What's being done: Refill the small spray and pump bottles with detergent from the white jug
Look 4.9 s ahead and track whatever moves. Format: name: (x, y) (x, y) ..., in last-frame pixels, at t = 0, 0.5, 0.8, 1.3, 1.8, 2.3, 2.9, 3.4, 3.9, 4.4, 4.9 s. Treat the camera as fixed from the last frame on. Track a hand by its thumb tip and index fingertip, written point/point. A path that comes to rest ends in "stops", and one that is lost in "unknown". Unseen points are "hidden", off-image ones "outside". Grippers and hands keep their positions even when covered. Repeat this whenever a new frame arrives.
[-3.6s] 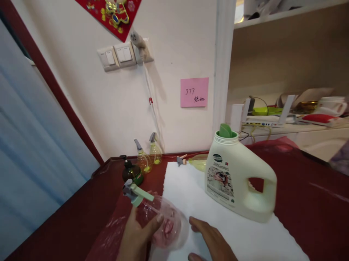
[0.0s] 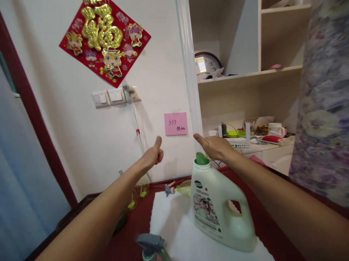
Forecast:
pink spray bottle with grey trigger: (153, 252) (153, 252) (153, 252) outside outside outside outside outside outside outside outside
left hand: (156, 134)/(158, 161) (158, 145)/(160, 166) (125, 173)/(135, 177) outside/(167, 244) outside/(164, 245) outside/(163, 245) outside/(163, 244) outside/(154, 240) outside/(163, 247) outside/(163, 252) outside/(165, 256)

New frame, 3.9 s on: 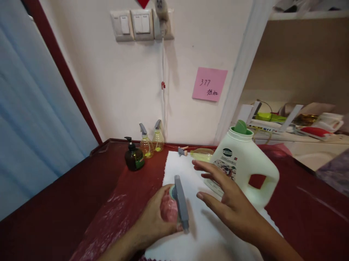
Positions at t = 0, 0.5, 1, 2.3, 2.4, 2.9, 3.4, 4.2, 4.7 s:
pink spray bottle with grey trigger: (172, 205) (158, 217) (162, 212) (159, 225) stops
left hand: (186, 226)/(179, 188) (188, 239)/(178, 190) (187, 241)/(178, 193) (181, 204)/(177, 188) (178, 202)/(180, 191) (181, 214)/(179, 186) (175, 211)/(181, 191) (181, 214)/(181, 185) (176, 211)/(181, 189)
right hand: (200, 192)/(194, 165) (180, 198)/(165, 202) (183, 192)/(185, 198) (184, 194)/(186, 199) (184, 193)/(186, 199) (185, 193)/(187, 199) (185, 193)/(186, 199) (177, 195)/(184, 192) (185, 193)/(186, 199)

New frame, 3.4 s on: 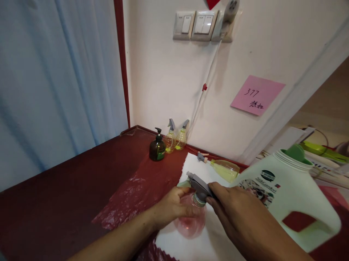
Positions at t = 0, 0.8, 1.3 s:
left hand: (204, 211)/(207, 194) (209, 216)/(209, 188) (206, 211)/(209, 193)
right hand: (210, 198)/(209, 204) (203, 196)/(208, 196) (210, 198)/(209, 204)

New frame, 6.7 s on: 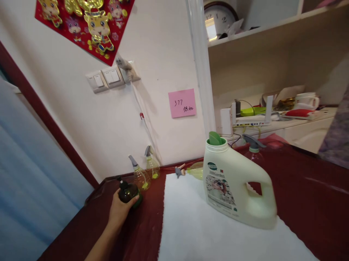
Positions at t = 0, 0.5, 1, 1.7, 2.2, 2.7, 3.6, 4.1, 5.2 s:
dark green round bottle: (130, 195) (148, 217) (181, 260) outside stops
black pump head with white tube: (123, 184) (135, 198) (173, 232) (175, 236) (173, 239) (172, 239) (173, 239) (173, 242) (154, 235)
left hand: (138, 193)/(122, 188) (155, 228)/(143, 200) unknown

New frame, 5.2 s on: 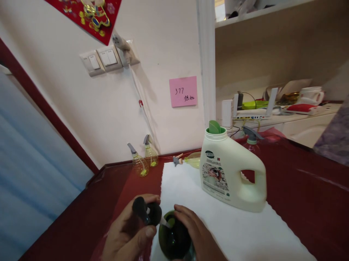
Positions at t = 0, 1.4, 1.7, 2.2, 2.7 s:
dark green round bottle: (175, 237) (175, 237) (175, 236) (178, 233) (183, 233)
black pump head with white tube: (151, 212) (131, 202) (122, 197) (117, 207) (117, 210)
left hand: (153, 221)/(151, 199) (134, 204)/(128, 191) (122, 194)/(121, 188) (117, 209)/(118, 202) (115, 212)/(114, 207)
right hand: outside/(172, 213) outside/(174, 214) (176, 260)/(175, 214) (184, 237)/(178, 208) (181, 246)/(183, 209)

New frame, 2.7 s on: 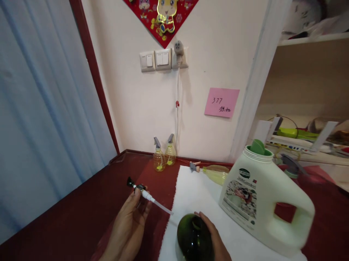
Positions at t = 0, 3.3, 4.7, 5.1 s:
dark green round bottle: (195, 238) (299, 126) (243, 164) (169, 191)
black pump head with white tube: (142, 191) hidden (125, 186) (121, 186)
right hand: (191, 249)/(197, 215) (306, 141)/(260, 135) (232, 186)/(246, 142) (163, 203)/(173, 174)

